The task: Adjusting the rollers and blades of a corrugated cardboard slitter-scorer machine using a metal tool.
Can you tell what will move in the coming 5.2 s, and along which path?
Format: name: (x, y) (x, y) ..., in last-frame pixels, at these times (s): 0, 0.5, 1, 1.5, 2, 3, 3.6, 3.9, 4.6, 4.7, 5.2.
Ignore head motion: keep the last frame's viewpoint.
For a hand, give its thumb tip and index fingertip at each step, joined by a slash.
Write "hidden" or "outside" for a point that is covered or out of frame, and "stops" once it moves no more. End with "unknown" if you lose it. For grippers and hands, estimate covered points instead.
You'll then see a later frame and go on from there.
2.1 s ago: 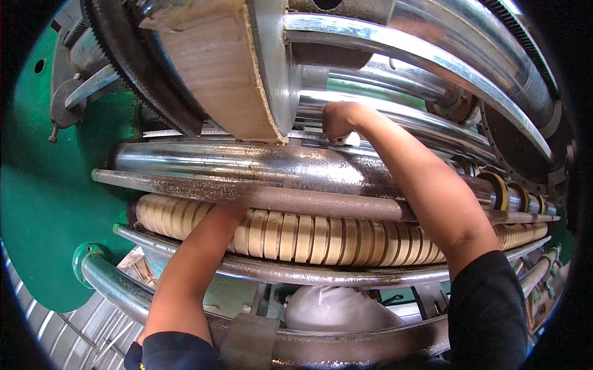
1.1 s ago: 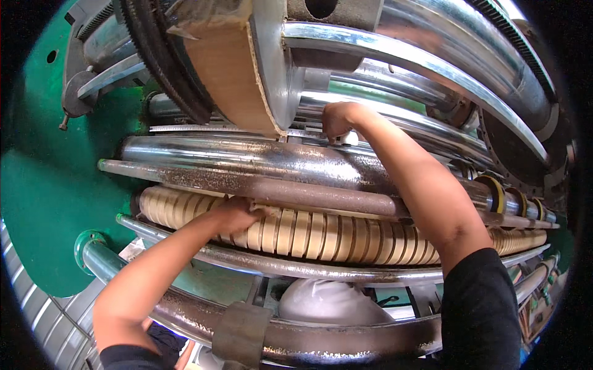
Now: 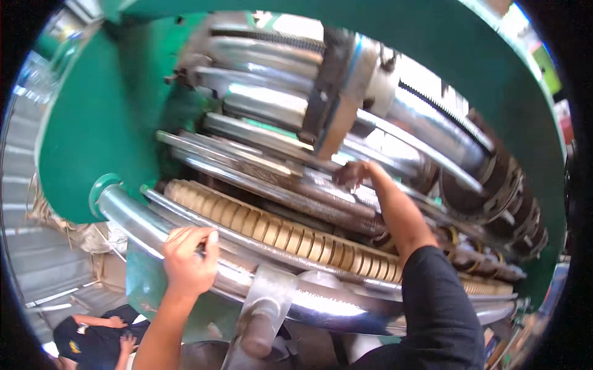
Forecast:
small tape measure: (348, 183) (408, 181) hidden hidden hidden hidden hidden hidden hidden hidden hidden
dark T-handle hex wrench: hidden hidden hidden (179, 258) (179, 258) (164, 311) (446, 369) (506, 245) (265, 211) (260, 209) (275, 210)
left hand: (209, 235)/(208, 231) (211, 226)/(208, 232) (151, 245)/(139, 235) (210, 278)/(212, 282) (226, 268)/(220, 270) (143, 311)/(148, 302) outside/(161, 346) (414, 290)/(381, 255) (305, 227)/(297, 212) (302, 223)/(294, 206) (303, 221)/(300, 202)
right hand: (338, 183)/(334, 182) (390, 172)/(389, 170) unknown

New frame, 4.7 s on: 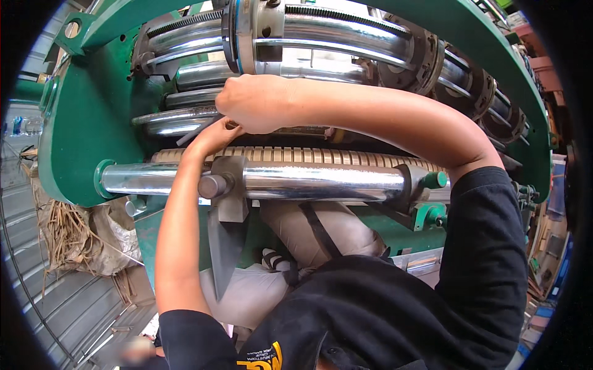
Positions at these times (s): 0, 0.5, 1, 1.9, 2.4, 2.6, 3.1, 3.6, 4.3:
dark T-handle hex wrench: (211, 120) (225, 123) (218, 129) (201, 136) (197, 144) (196, 144) (216, 134) (235, 124) (236, 117)
left hand: (248, 126)/(243, 121) (253, 130)/(250, 120) (247, 130)/(246, 123) (215, 139)/(221, 133) (209, 136)/(217, 134) (208, 134)/(217, 133) (243, 126)/(243, 117) (249, 131)/(247, 126) (250, 128)/(252, 125)
right hand: (249, 119)/(245, 113) (252, 126)/(248, 120) (243, 128)/(238, 124) (226, 136)/(221, 129) (220, 144)/(215, 136) (220, 144)/(215, 136) (231, 129)/(225, 120) (235, 122)/(221, 119) (240, 113)/(236, 105)

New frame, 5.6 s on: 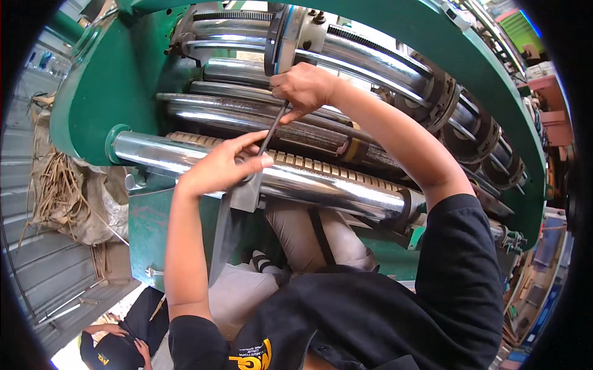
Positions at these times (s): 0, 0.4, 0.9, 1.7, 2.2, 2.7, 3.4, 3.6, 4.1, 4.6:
dark T-handle hex wrench: (275, 125) (275, 121) (274, 119) (270, 142) (270, 142) (270, 142) (263, 130) (263, 129) (263, 123) (309, 78)
gray metal guide plate with clamp block and knob: (243, 192) (243, 192) (243, 192) (243, 192) (246, 183) (190, 172) stops
left hand: (263, 153)/(268, 139) (259, 146)/(254, 129) (268, 136)/(264, 131) (221, 208)/(201, 191) (227, 239)/(222, 239) (175, 223)/(164, 217) (236, 131)/(234, 124) (220, 122)/(229, 122) (196, 114)/(212, 112) (255, 141)/(254, 143)
right hand: (282, 122)/(291, 97) (276, 119)/(291, 93) (271, 123)/(292, 97) (280, 129)/(280, 97) (256, 214)/(271, 166) (206, 200)/(213, 150) (264, 140)/(277, 104) (268, 139)/(298, 110) (262, 134)/(291, 114) (341, 19)/(348, 9)

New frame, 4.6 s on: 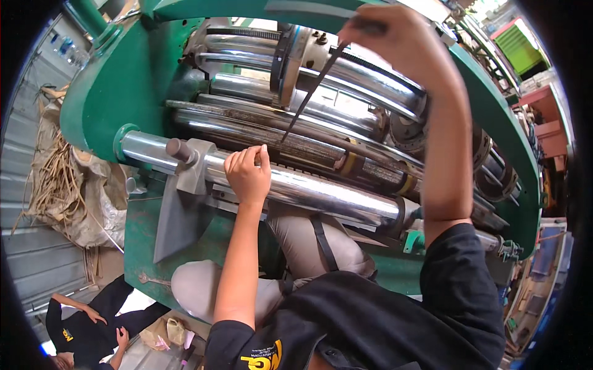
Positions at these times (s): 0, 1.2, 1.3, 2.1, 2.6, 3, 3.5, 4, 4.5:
dark T-handle hex wrench: (315, 85) (323, 87) (322, 86) (286, 72) (275, 85) (286, 99) (282, 101) (286, 93) (278, 90)
left hand: (259, 147)/(258, 150) (252, 174)/(254, 178) (252, 175)/(254, 178) (256, 172)/(257, 173) (257, 162)/(259, 162) (260, 160)/(261, 160) (260, 158)/(261, 159) (261, 157)/(262, 159) (260, 133)/(251, 127)
right hand: (343, 37)/(348, 29) (342, 92)/(347, 91) (341, 91)/(346, 93) (297, 94)/(299, 92) (290, 76)/(274, 72) (296, 75)/(282, 62) (308, 72)/(289, 69) (304, 84)/(305, 72) (292, 85)/(302, 77)

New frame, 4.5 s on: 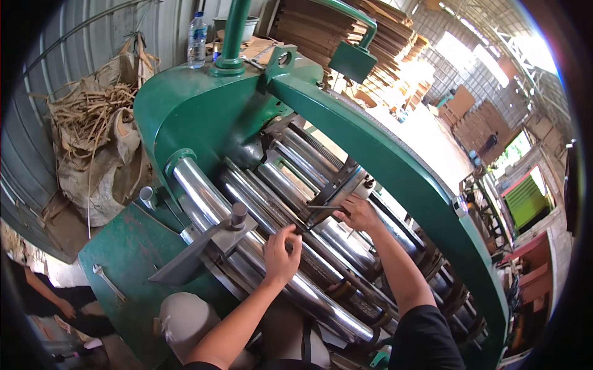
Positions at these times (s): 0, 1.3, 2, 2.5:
dark T-handle hex wrench: (324, 211) (330, 206) (331, 208) (335, 192)
left hand: (299, 237)/(294, 229) (312, 165)/(308, 172) (336, 157)/(334, 161) (328, 193)/(325, 181)
right hand: (335, 211)/(343, 208) (339, 214)/(332, 220) (334, 215)/(327, 219) (349, 183)/(352, 189)

